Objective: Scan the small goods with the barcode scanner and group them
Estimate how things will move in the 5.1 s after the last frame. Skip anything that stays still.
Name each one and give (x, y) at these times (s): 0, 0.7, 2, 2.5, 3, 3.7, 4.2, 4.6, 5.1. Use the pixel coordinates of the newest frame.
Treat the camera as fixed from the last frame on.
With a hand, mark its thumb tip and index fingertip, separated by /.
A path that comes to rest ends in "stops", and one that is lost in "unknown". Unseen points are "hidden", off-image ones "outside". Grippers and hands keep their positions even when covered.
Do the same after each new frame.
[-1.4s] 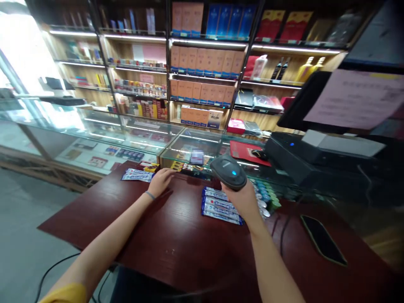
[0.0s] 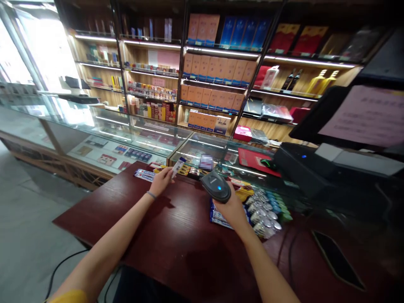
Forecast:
gray barcode scanner: (216, 186) (256, 180) (285, 179) (219, 185) (201, 193) (211, 188) (210, 192) (230, 182) (280, 178)
blue and white stick packet: (177, 167) (219, 167) (232, 201) hidden hidden hidden hidden hidden hidden
blue and white stick packet: (146, 173) (146, 173) (146, 173) (146, 173) (151, 175) (164, 172) (184, 183) (196, 174) (235, 205)
left hand: (173, 171)/(175, 170) (217, 172)/(218, 167) (223, 189)/(226, 185) (165, 175)/(169, 171) (152, 179)/(155, 173) (164, 168)/(166, 169) (186, 178)/(188, 180) (196, 183)/(196, 174) (232, 209)/(236, 207)
right hand: (214, 198)/(217, 186) (253, 191)/(254, 179) (272, 187)/(274, 186) (214, 196)/(216, 184) (201, 205)/(202, 195) (209, 199)/(211, 188) (212, 205)/(213, 192) (229, 195)/(231, 179) (273, 189)/(276, 178)

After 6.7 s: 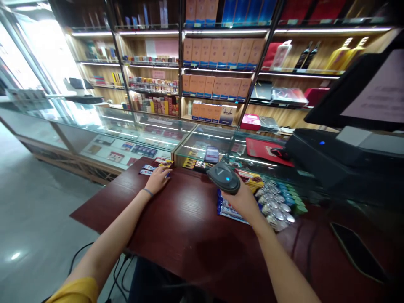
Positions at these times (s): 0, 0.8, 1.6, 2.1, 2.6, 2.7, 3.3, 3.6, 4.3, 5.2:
gray barcode scanner: (223, 178) (212, 184) (210, 188) (265, 170) (319, 172) (323, 173) (298, 169) (264, 170) (205, 189) (214, 184)
blue and white stick packet: (146, 173) (161, 175) (178, 177) (216, 179) (245, 196) (246, 196) (238, 192) (238, 192) hidden hidden
blue and white stick packet: (150, 167) (150, 167) (150, 167) (150, 167) (150, 167) (150, 167) (150, 167) (150, 167) (156, 171) (172, 173)
left hand: (169, 177)/(173, 171) (162, 176)/(163, 175) (176, 174)/(179, 175) (212, 181)/(213, 179) (241, 194)/(244, 194) (241, 194)/(244, 194) (225, 182)/(228, 181) (197, 174)/(199, 172) (157, 174)/(159, 169) (172, 171)/(174, 172)
right hand: (221, 190)/(222, 177) (212, 196)/(212, 185) (212, 201)/(211, 188) (260, 182)/(263, 169) (304, 183)/(306, 173) (308, 183)/(309, 175) (286, 180)/(288, 170) (256, 180)/(258, 170) (206, 200)/(208, 188) (214, 197)/(216, 183)

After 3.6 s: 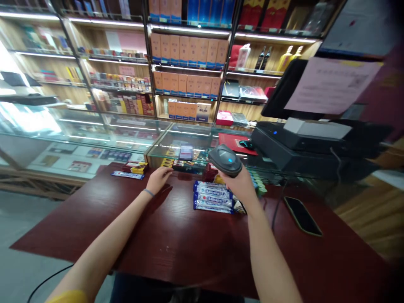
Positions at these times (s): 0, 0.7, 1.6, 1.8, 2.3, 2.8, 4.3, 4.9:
gray barcode scanner: (225, 161) (178, 186) (185, 181) (181, 185) (204, 168) (242, 158) (195, 171) (183, 181)
blue and white stick packet: (128, 175) (128, 175) (146, 176) (147, 176) (161, 170) (210, 180) hidden hidden
left hand: (171, 173)/(174, 171) (130, 179)/(132, 173) (144, 174)/(147, 174) (145, 175)/(148, 175) (159, 171)/(162, 167) (203, 183)/(207, 180) (147, 173)/(150, 167) (140, 173)/(143, 165)
right hand: (219, 171)/(221, 161) (178, 197)/(180, 185) (185, 193)/(187, 179) (184, 197)/(183, 186) (201, 180)/(203, 167) (235, 169)/(238, 158) (190, 181)/(194, 172) (181, 191)/(183, 183)

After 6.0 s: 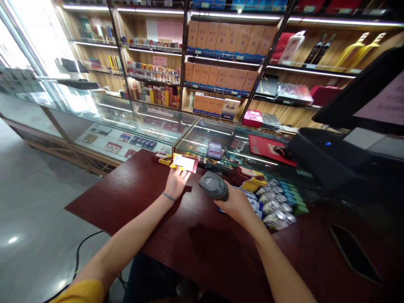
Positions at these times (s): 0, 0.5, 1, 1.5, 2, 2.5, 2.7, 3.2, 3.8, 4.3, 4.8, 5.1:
gray barcode scanner: (213, 186) (256, 172) (352, 179) (374, 183) (357, 179) (258, 170) (229, 176) (214, 183) (219, 180) (209, 187) (223, 178) (255, 170)
red and yellow snack packet: (184, 163) (207, 153) (259, 166) (266, 177) (267, 176) hidden hidden hidden hidden hidden hidden hidden
red and yellow snack packet: (164, 157) (164, 157) (164, 157) (164, 157) (164, 157) (164, 157) (164, 157) (165, 157) (170, 159) (183, 163) (183, 159) (204, 153)
left hand: (181, 164)/(183, 160) (203, 159)/(201, 154) (248, 171)/(252, 166) (256, 181)/(268, 180) (257, 180)/(266, 172) (190, 164)/(192, 159) (174, 166)/(177, 159) (171, 168)/(172, 159) (172, 162)/(173, 159) (179, 165)/(176, 164) (180, 162)/(177, 158) (201, 153)/(198, 149)
right hand: (216, 199)/(215, 186) (252, 184)/(256, 170) (333, 189)/(335, 184) (349, 192)/(355, 197) (333, 187)/(338, 192) (248, 181)/(247, 179) (226, 188)/(225, 177) (212, 192)/(213, 186) (215, 191)/(217, 180) (212, 199)/(211, 186) (223, 190)/(225, 178) (250, 181)/(254, 168)

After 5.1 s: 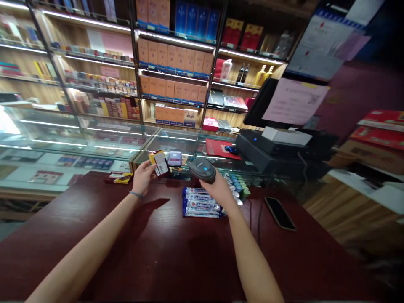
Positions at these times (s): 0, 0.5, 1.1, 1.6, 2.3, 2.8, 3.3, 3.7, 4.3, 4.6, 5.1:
gray barcode scanner: (203, 170) (245, 161) (258, 162) (246, 162) (178, 183) (172, 188) (174, 185) (176, 185) (174, 189) (185, 177) (231, 161)
red and yellow snack packet: (160, 163) (204, 164) (212, 171) (211, 171) hidden hidden hidden hidden hidden hidden hidden
red and yellow snack packet: (119, 176) (119, 176) (119, 176) (119, 176) (119, 176) (121, 178) (126, 174) (149, 176) (148, 178) (150, 173) (190, 160)
left hand: (157, 164)/(155, 160) (203, 168)/(205, 164) (212, 177)/(219, 173) (202, 171)/(204, 164) (127, 181)/(131, 174) (129, 184)/(129, 176) (124, 177)/(124, 173) (137, 177)/(142, 176) (140, 180)/(143, 179) (151, 178)/(146, 174) (189, 163)/(189, 159)
right hand: (200, 181)/(202, 168) (238, 171)/(239, 168) (248, 171)/(251, 172) (236, 171)/(240, 175) (176, 194)/(176, 182) (170, 200)/(170, 187) (173, 197)/(172, 184) (177, 197)/(178, 185) (176, 201)/(176, 189) (185, 190)/(187, 177) (225, 171)/(226, 166)

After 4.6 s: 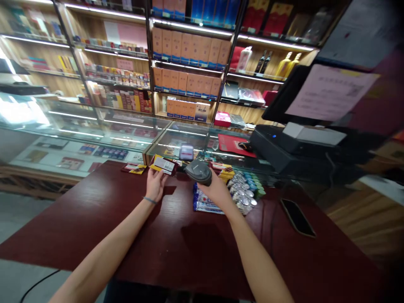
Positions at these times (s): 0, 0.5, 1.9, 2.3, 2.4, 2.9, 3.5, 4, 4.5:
gray barcode scanner: (198, 172) (250, 158) (261, 157) (209, 169) (198, 171) (183, 181) (187, 178) (194, 174) (183, 184)
red and yellow snack packet: (163, 165) (206, 154) (230, 167) hidden hidden hidden hidden hidden hidden
red and yellow snack packet: (134, 168) (134, 168) (134, 168) (134, 168) (134, 168) (136, 168) (136, 165) (153, 165) (157, 167)
left hand: (164, 171)/(159, 166) (203, 157)/(202, 153) (205, 166)/(207, 156) (158, 168)/(159, 159) (150, 171)/(150, 161) (144, 176)/(141, 168) (134, 168)/(137, 164) (136, 169)/(145, 165) (140, 172)/(148, 167)
right hand: (198, 184)/(200, 172) (243, 168)/(244, 163) (248, 165)/(252, 171) unknown

